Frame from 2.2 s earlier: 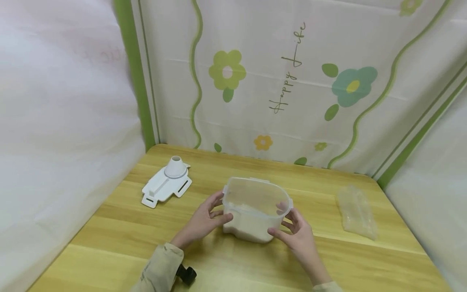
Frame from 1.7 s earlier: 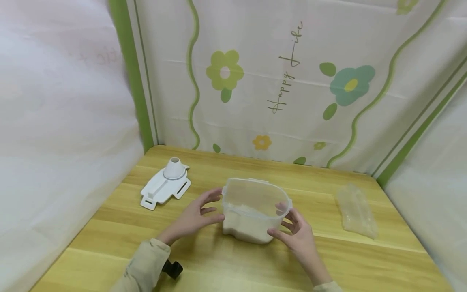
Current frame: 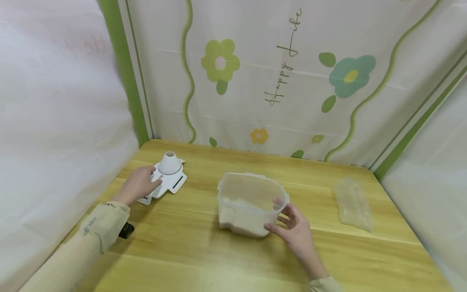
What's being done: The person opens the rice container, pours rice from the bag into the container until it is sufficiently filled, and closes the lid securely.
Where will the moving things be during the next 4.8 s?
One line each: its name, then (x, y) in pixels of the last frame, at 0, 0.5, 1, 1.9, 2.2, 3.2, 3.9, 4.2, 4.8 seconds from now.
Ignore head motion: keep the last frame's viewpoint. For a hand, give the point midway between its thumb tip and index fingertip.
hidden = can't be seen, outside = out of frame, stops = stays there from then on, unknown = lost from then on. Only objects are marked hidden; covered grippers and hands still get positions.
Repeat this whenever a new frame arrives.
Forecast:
white lid with cone spout: (166, 177) (167, 176) (167, 177) (169, 175) (170, 174) (182, 160) (202, 160) (219, 161) (247, 171)
left hand: (155, 175) (157, 176) (154, 175) (153, 172) (153, 170) (163, 157) (181, 155) (198, 155) (226, 166)

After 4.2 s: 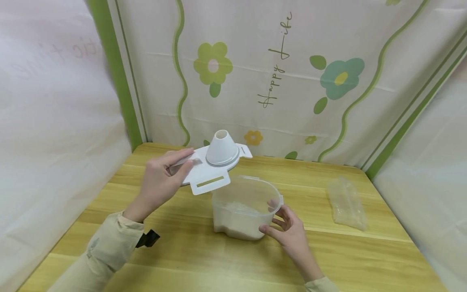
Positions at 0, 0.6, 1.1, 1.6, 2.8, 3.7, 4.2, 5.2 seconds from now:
white lid with cone spout: (212, 165) (238, 174) (246, 182) (252, 191) (251, 196) (250, 196) stops
translucent plastic rice container: (245, 209) (245, 217) (244, 221) (242, 224) (239, 226) stops
left hand: (191, 159) (220, 169) (228, 175) (238, 181) (239, 186) (239, 187) (239, 187) (211, 171)
right hand: (267, 217) (268, 217) (270, 217) (270, 219) (268, 221) (269, 220) (269, 221) (288, 204)

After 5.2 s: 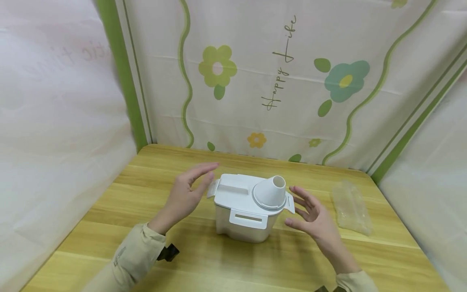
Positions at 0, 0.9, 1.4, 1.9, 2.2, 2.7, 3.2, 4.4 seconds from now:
left hand: (215, 172) (204, 183) (207, 186) (209, 187) (209, 189) (212, 191) stops
right hand: (291, 206) (275, 197) stops

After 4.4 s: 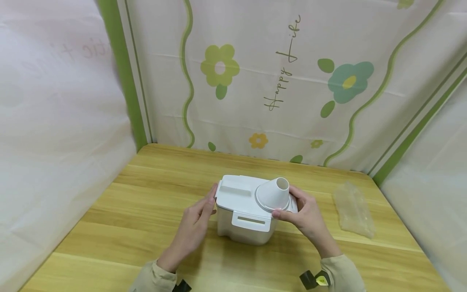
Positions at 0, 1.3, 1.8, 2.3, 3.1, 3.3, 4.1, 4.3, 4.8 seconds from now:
left hand: (214, 194) (215, 197) (216, 196) (215, 196) (216, 197) (216, 197) (213, 194) (213, 191) (223, 186)
right hand: (277, 202) (276, 202) (276, 202) (276, 202) (276, 202) (277, 202) (277, 201) (281, 197) (296, 207)

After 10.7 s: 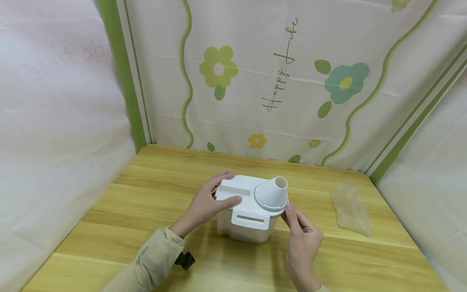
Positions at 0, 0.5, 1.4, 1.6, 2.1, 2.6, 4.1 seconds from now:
left hand: (236, 188) (236, 188) (235, 187) (228, 181) (222, 181) (224, 181) (225, 209)
right hand: (289, 207) (289, 207) (289, 207) (288, 211) (281, 216) (278, 210) (270, 198)

